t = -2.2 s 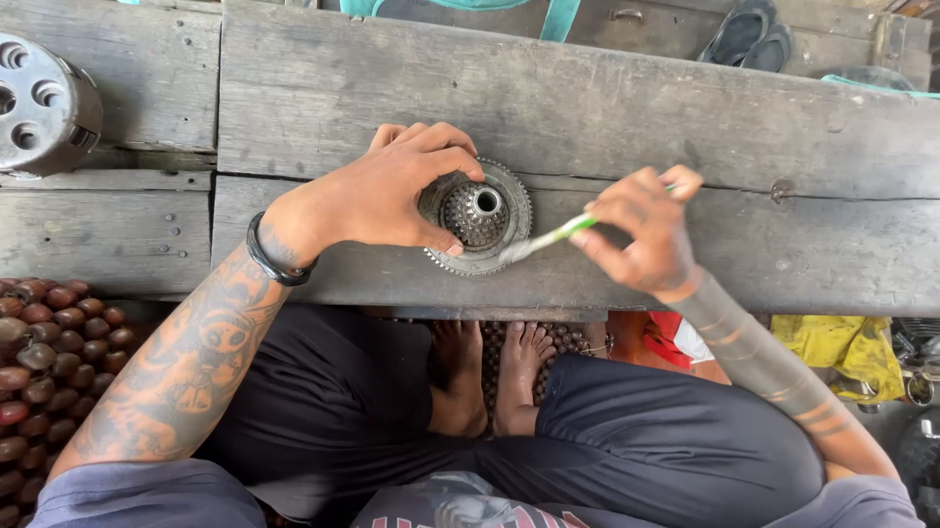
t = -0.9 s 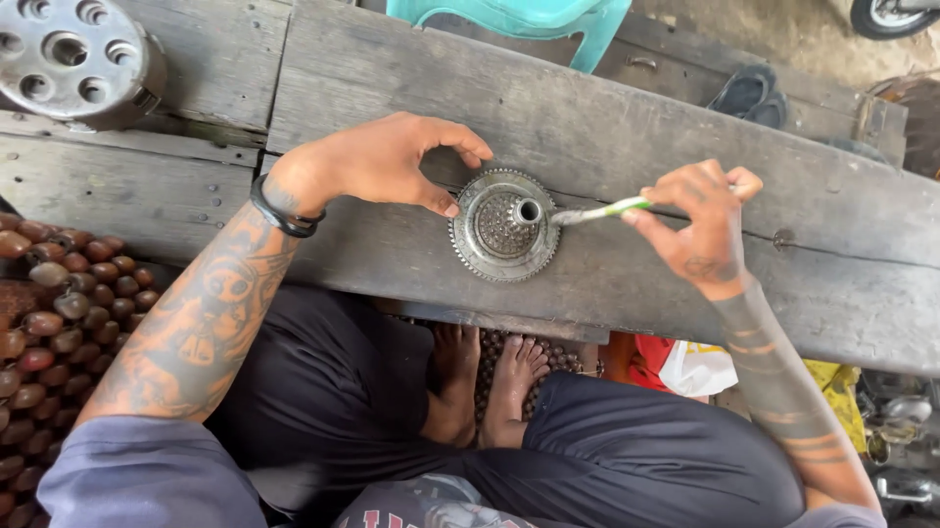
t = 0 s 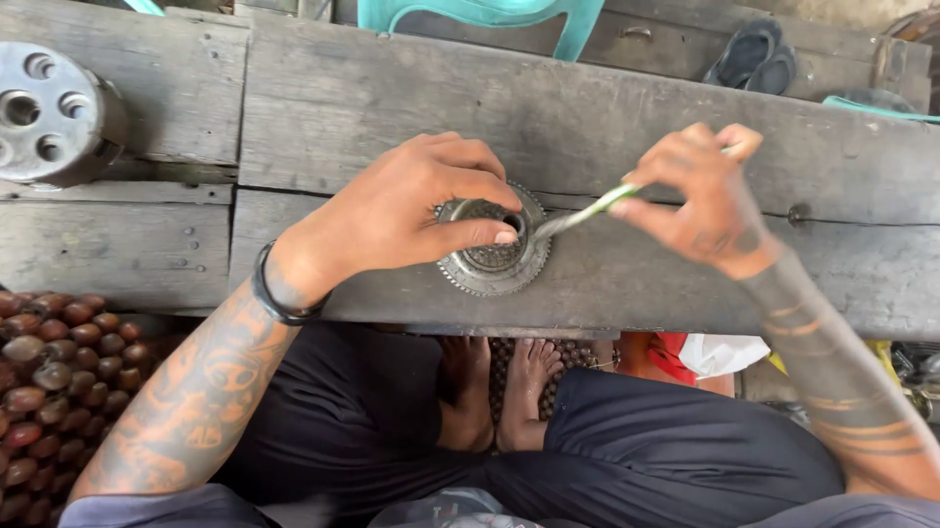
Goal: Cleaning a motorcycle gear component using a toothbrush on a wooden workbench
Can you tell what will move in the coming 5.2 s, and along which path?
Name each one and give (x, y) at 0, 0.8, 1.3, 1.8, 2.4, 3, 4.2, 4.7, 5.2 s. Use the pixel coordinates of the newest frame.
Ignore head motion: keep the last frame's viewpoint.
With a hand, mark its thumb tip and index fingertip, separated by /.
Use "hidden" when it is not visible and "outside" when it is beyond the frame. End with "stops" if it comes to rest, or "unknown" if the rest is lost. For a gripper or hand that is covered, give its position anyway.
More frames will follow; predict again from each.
green and white toothbrush: (617, 194) (583, 231) (613, 209) (621, 187) (595, 226) (608, 206) (595, 226) stops
left hand: (511, 239)/(519, 213) (451, 202)/(457, 164) (445, 204)/(457, 163) (450, 205)/(457, 167) (447, 195)/(453, 165) (442, 183)/(450, 157) (428, 234)/(467, 176) (437, 279)/(496, 164) (450, 297)/(496, 172)
right hand: (607, 208)/(628, 192) (572, 245)/(594, 224) (606, 218)/(630, 206) (612, 199)/(631, 186) (587, 233)/(606, 218) (600, 219)/(619, 207) (584, 236)/(609, 223) (590, 229)/(611, 217) (597, 234)/(606, 215)

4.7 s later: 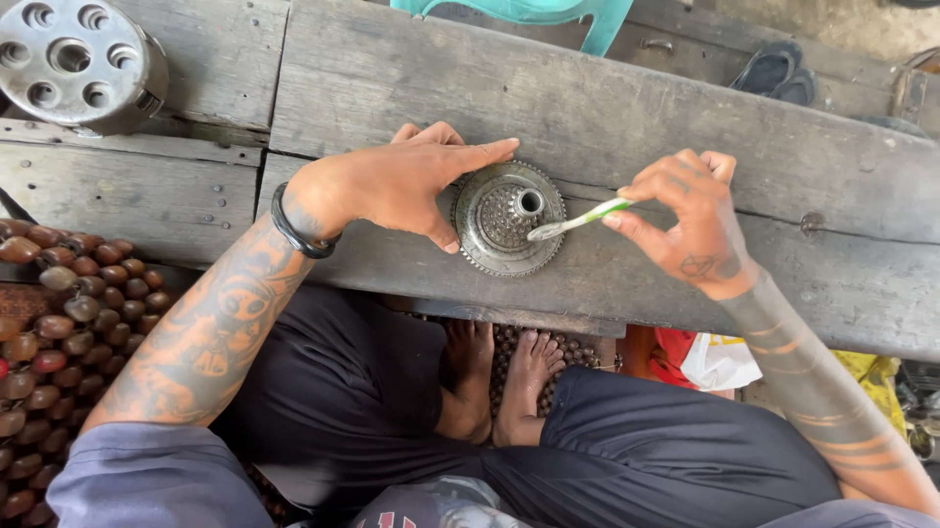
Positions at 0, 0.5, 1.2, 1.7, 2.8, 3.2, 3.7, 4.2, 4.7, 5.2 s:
green and white toothbrush: (605, 208) (608, 213) (596, 251) (610, 276) (596, 260) (626, 241) (651, 240) (670, 200) (678, 202) (634, 234)
round metal gear with central shaft: (510, 217) (514, 221) (531, 226) stops
left hand: (450, 253)/(517, 146) (462, 271)/(517, 152) (494, 288)/(514, 176) (498, 289)/(511, 179) (497, 293)/(511, 178) (500, 292)/(513, 173) (500, 291)/(514, 171) (502, 291)/(517, 171) (500, 290)/(526, 159) (508, 293)/(544, 151)
right hand: (603, 217)/(625, 207) (610, 222)/(620, 204) (605, 262)/(637, 265) (629, 290)/(671, 304) (608, 270)/(618, 259) (649, 250)/(650, 241) (671, 249)/(666, 239) (685, 214)/(685, 198) (687, 213)/(678, 194) (640, 238)/(645, 229)

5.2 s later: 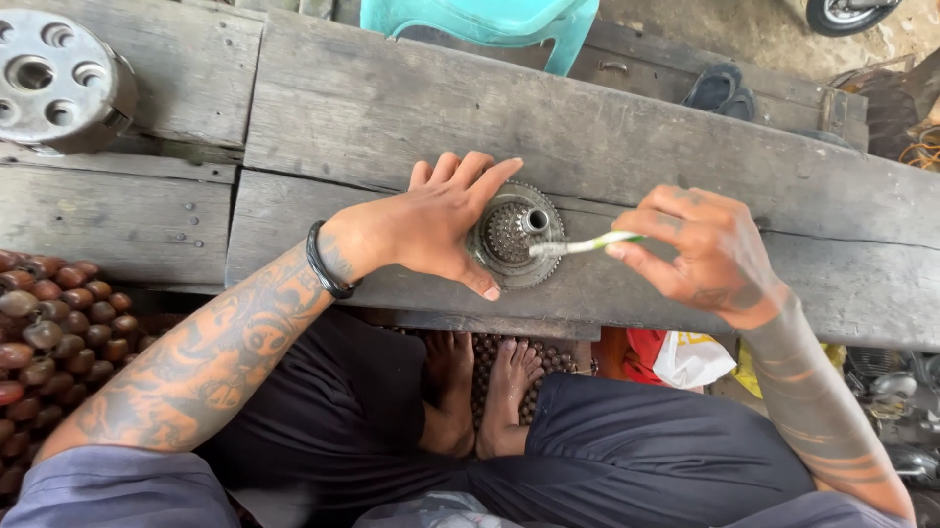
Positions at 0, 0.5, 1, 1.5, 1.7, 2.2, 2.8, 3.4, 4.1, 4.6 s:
green and white toothbrush: (608, 239) (639, 203) (627, 227) (586, 248) (572, 240) (578, 245) (583, 242) (585, 245) (575, 246) (587, 242)
left hand: (492, 302)/(519, 164) (499, 305)/(539, 162) (468, 292)/(531, 169) (471, 295)/(522, 165) (466, 297)/(521, 170) (466, 298)/(519, 169) (465, 297)/(518, 169) (466, 296)/(517, 172) (465, 297)/(519, 170) (473, 310)/(521, 171)
right hand: (614, 242)/(617, 234) (643, 204)/(650, 204) (622, 237)/(630, 231) (593, 251)/(596, 247) (582, 241)/(592, 234) (592, 246)/(605, 239) (598, 241)/(612, 239) (598, 246)/(614, 242) (584, 251)/(606, 240) (598, 241)/(614, 236)

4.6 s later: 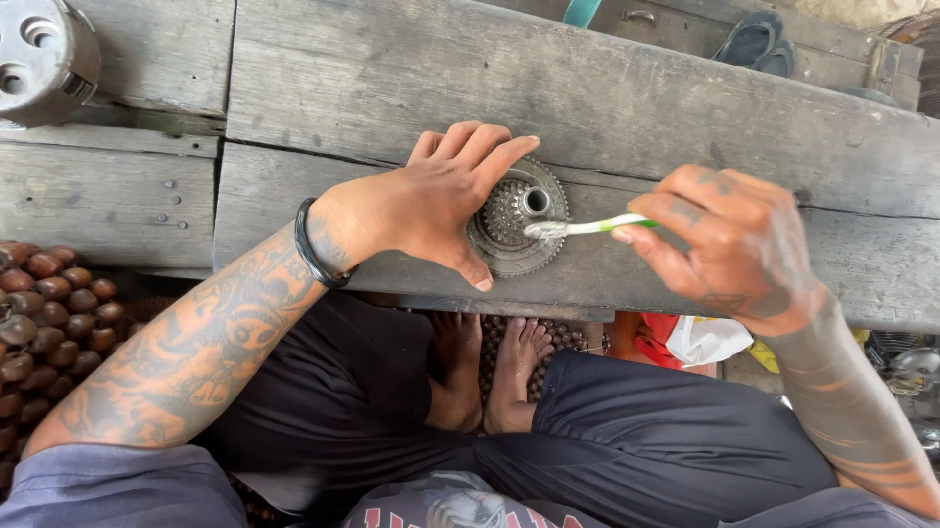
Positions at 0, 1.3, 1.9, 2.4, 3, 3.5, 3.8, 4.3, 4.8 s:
green and white toothbrush: (607, 224) (661, 191) (594, 229) (583, 238) (576, 239) (592, 240) (584, 240) (586, 240) (600, 240)
left hand: (480, 295)/(534, 143) (489, 304)/(508, 145) (460, 289)/(503, 156) (475, 297)/(488, 161) (482, 304)/(476, 170) (462, 289)/(506, 144) (458, 283)/(506, 165) (476, 293)/(481, 182) (494, 303)/(468, 196)
right hand: (619, 224)/(637, 218) (677, 197)/(697, 185) (609, 241)/(608, 220) (594, 244)/(603, 226) (589, 244)/(610, 229) (600, 246)/(618, 232) (595, 244)/(613, 231) (597, 246)/(616, 230) (610, 247)/(626, 228)

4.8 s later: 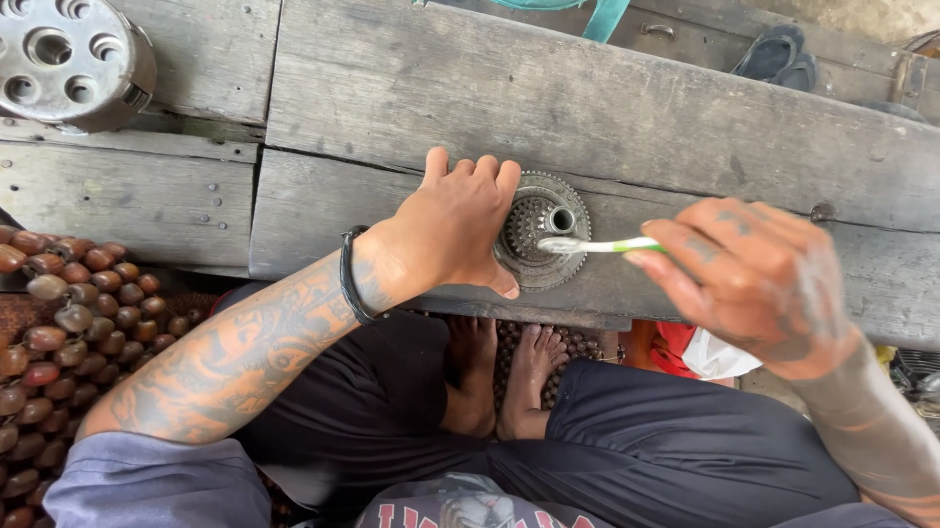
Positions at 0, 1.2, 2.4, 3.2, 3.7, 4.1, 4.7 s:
green and white toothbrush: (620, 246) (613, 252) (629, 253) (619, 250) (626, 245) (637, 231) (629, 242)
left hand: (512, 306)/(490, 201) (479, 278)/(533, 166) (481, 281)/(527, 177) stops
right hand: (630, 254)/(646, 235) (626, 255)/(645, 246) (636, 260)/(646, 248) (631, 254)/(630, 248) (635, 250)/(633, 245) (645, 237)/(646, 236) (637, 247)/(639, 241)

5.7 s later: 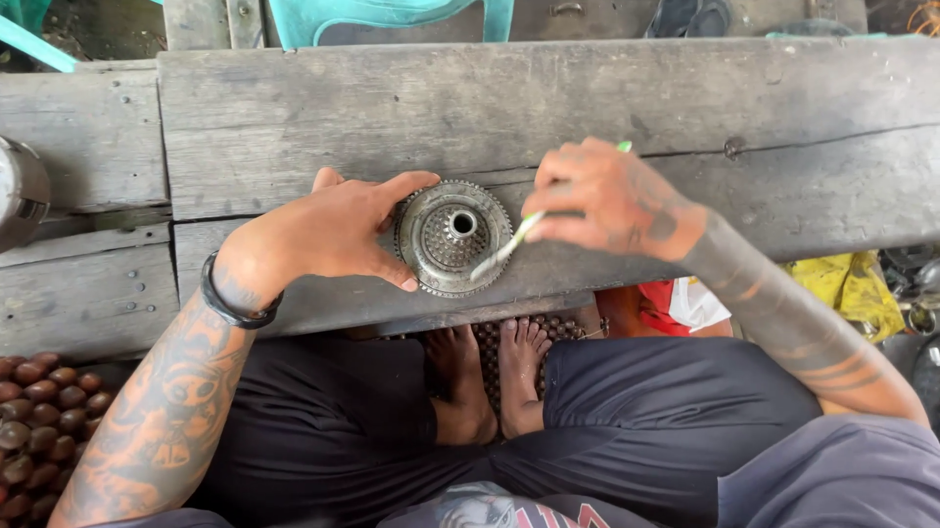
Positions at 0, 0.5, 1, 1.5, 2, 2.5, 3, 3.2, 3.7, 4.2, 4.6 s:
green and white toothbrush: (532, 221) (552, 203) (557, 185) (550, 191) (548, 194) (546, 199) (542, 208) (546, 199) (544, 203) (539, 214) (552, 208)
right hand: (527, 239)/(531, 221) (548, 219)/(547, 204) (549, 194)/(557, 175) (539, 200)/(549, 185) (537, 205)/(544, 190) (532, 209)/(541, 195) (530, 216)/(537, 201) (534, 211)/(539, 187) (536, 214)/(539, 190) (536, 226)/(541, 205) (549, 219)/(552, 199)

